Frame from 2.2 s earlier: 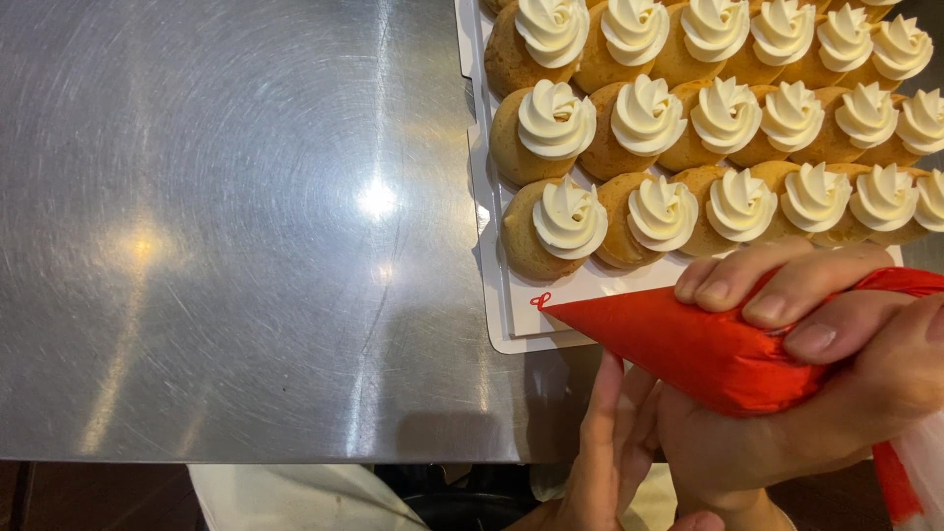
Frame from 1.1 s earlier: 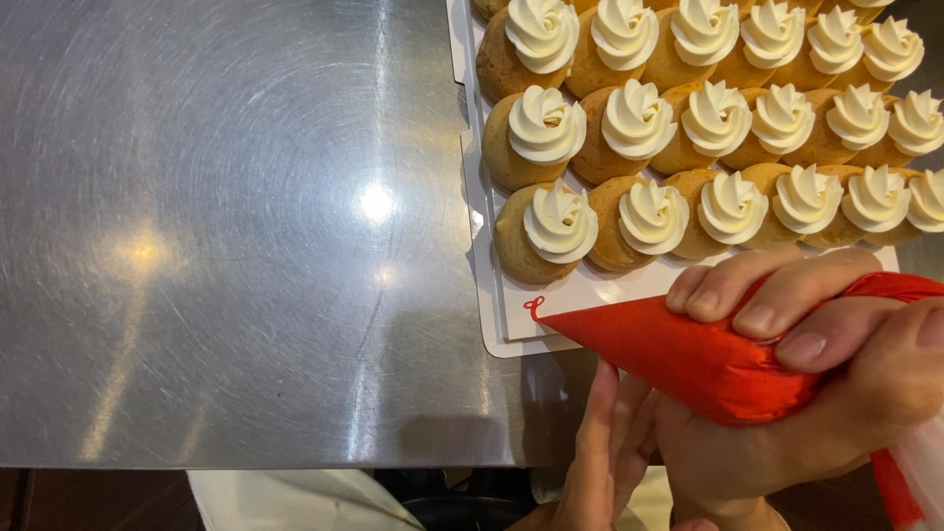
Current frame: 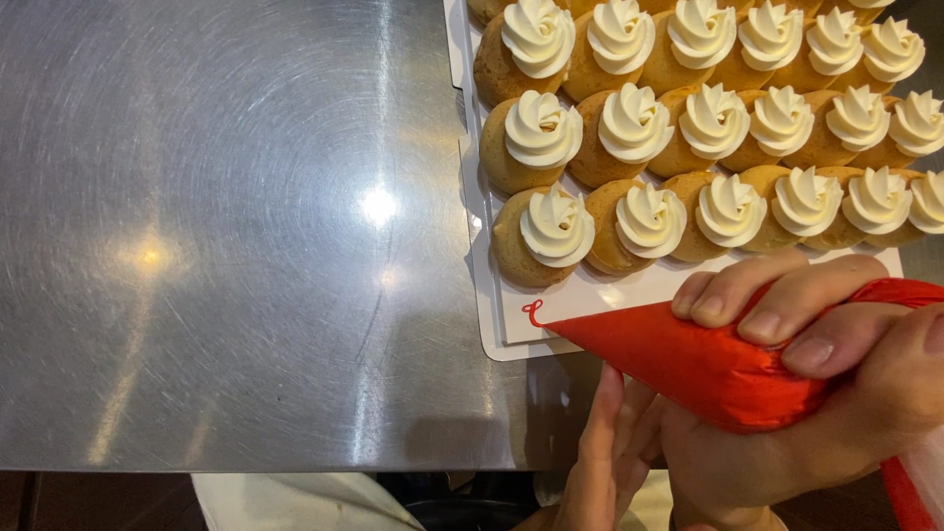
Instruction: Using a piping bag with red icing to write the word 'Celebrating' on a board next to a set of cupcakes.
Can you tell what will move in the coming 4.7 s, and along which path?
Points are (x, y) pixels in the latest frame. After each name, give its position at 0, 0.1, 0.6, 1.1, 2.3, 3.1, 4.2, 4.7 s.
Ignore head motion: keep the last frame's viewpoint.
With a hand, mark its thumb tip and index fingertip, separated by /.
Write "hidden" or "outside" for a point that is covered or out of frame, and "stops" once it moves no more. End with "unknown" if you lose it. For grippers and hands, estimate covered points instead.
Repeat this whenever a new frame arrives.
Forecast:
left hand: (606, 384)/(650, 338) (608, 369)/(673, 336) outside/(615, 362) outside/(620, 366) outside/(617, 365) (613, 368)/(668, 335) (613, 365)/(671, 353) (617, 366)/(672, 346)
right hand: (925, 333)/(801, 365) (926, 333)/(801, 364) (922, 331)/(812, 356) (914, 326)/(821, 353) (906, 324)/(823, 347) (899, 331)/(812, 348) (912, 347)/(813, 362) (927, 335)/(807, 360)

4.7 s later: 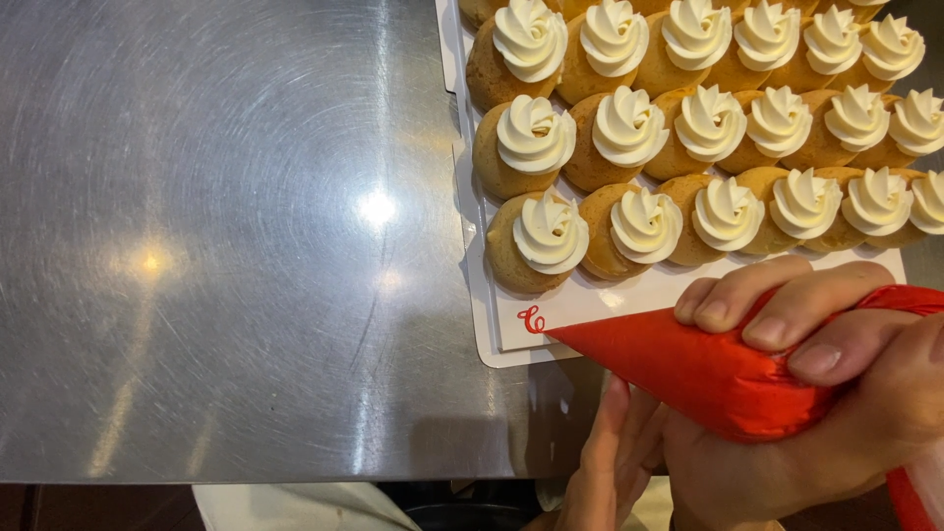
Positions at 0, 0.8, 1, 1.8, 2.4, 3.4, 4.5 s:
red icing piping bag: (718, 372) (733, 367) (732, 366) (738, 363) (740, 360) (734, 362) (730, 364)
left hand: (616, 372)/(672, 350) outside/(624, 369) outside/(624, 371) outside/(628, 363) outside/(630, 361) outside/(625, 367) (616, 406)/(653, 338)
right hand: (929, 348)/(806, 370) (942, 345)/(838, 357) (942, 341)/(832, 357) (940, 343)/(840, 356) (923, 333)/(843, 356) (915, 339)/(838, 359) (928, 341)/(833, 363)

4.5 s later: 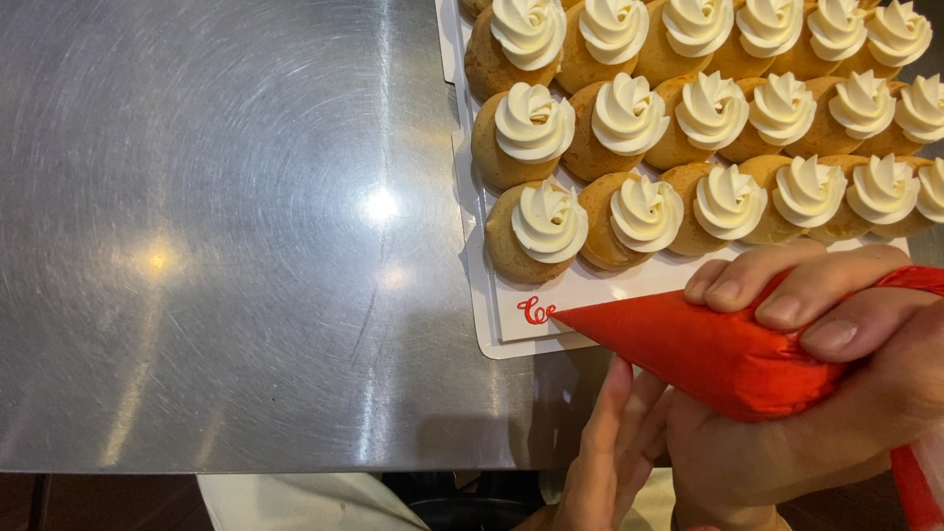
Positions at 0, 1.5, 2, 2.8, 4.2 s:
red icing piping bag: (727, 351) (734, 357) (741, 350) (912, 414) (767, 345)
left hand: (612, 394)/(652, 328) (620, 361)/(674, 340) (653, 488)/(627, 364) (643, 511)/(616, 496) outside/(633, 347)
right hand: (925, 321)/(831, 346) (940, 319)/(843, 349) outside/(847, 336) outside outside/(857, 339)

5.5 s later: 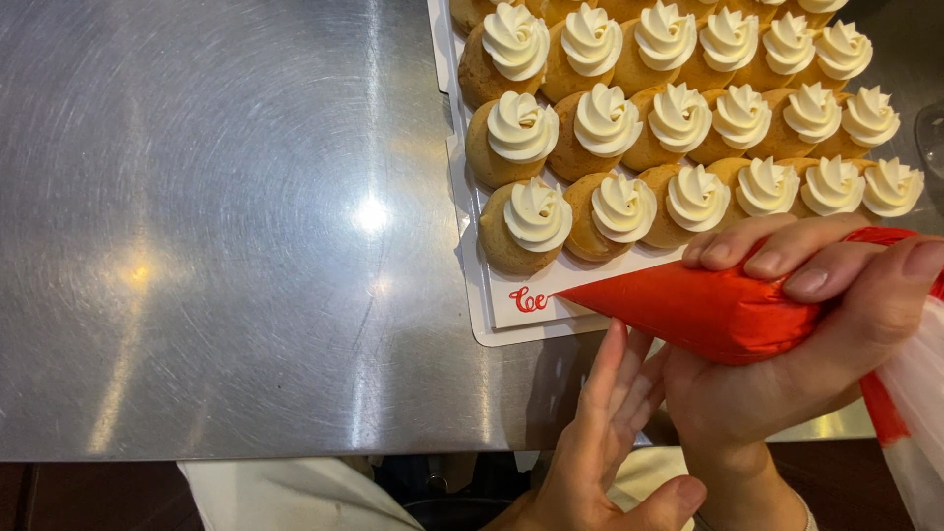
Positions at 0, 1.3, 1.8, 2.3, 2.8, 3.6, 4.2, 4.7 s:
right hand: (924, 262)/(801, 292) (912, 264)/(803, 283) stops

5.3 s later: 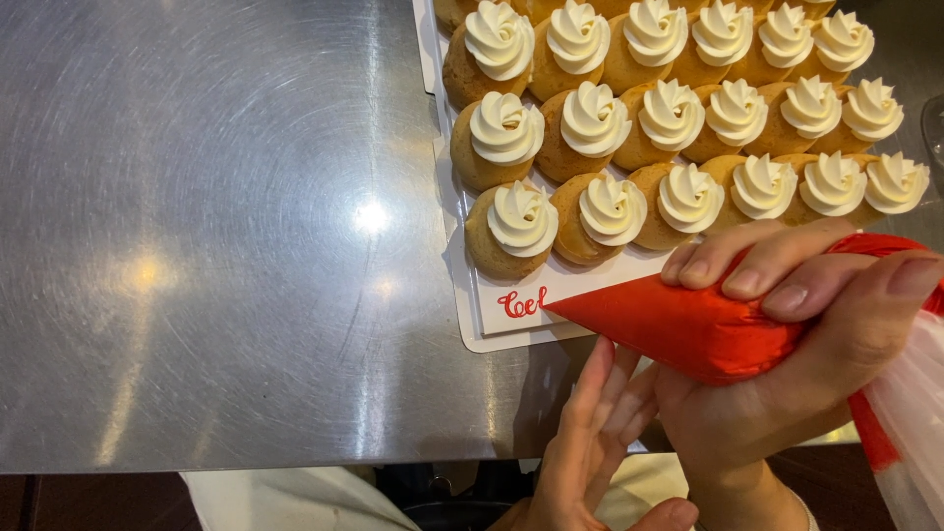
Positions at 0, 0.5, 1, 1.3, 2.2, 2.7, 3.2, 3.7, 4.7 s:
red icing piping bag: (701, 327) (700, 329) (702, 328) (706, 325) (714, 318) stops
right hand: (919, 278)/(790, 309) (919, 278)/(791, 313) (926, 274)/(791, 309) (930, 275)/(791, 306) (931, 266)/(798, 294) stops

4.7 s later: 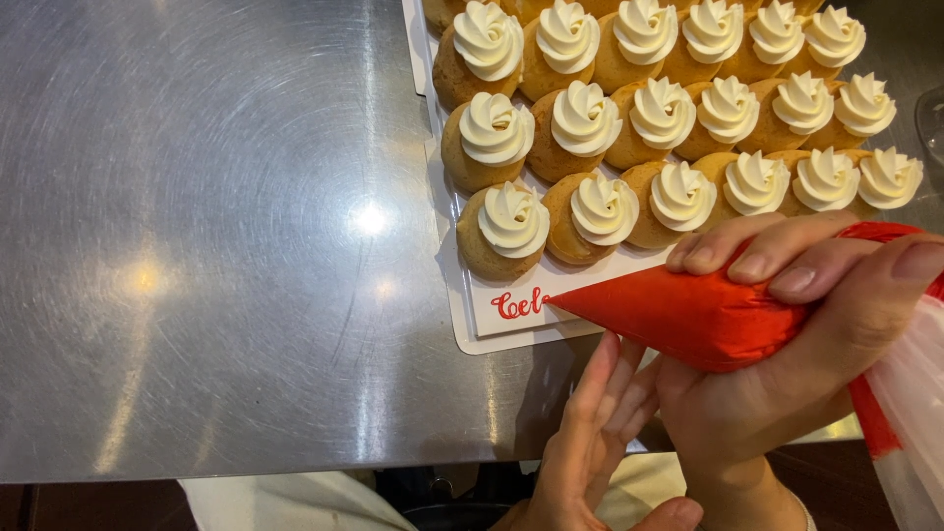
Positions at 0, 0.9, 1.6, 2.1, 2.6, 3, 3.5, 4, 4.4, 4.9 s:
red icing piping bag: (705, 316) (704, 319) (709, 321) (715, 319) (724, 313) (853, 356) (900, 435) (828, 324) (740, 317) (732, 310)
left hand: (688, 509)/(609, 337) (691, 516)/(607, 340) (692, 517)/(611, 340) (697, 518)/(613, 338) (700, 515)/(616, 336) (658, 488)/(652, 462) (654, 492)/(652, 495) outside/(672, 368) (718, 525)/(633, 339) (723, 524)/(632, 335)
right hand: (915, 265)/(789, 291) (925, 265)/(796, 296) (935, 262)/(797, 300) (939, 258)/(803, 298) (942, 252)/(806, 289) outside outside outside/(910, 291) outside/(817, 302) outside/(820, 292)

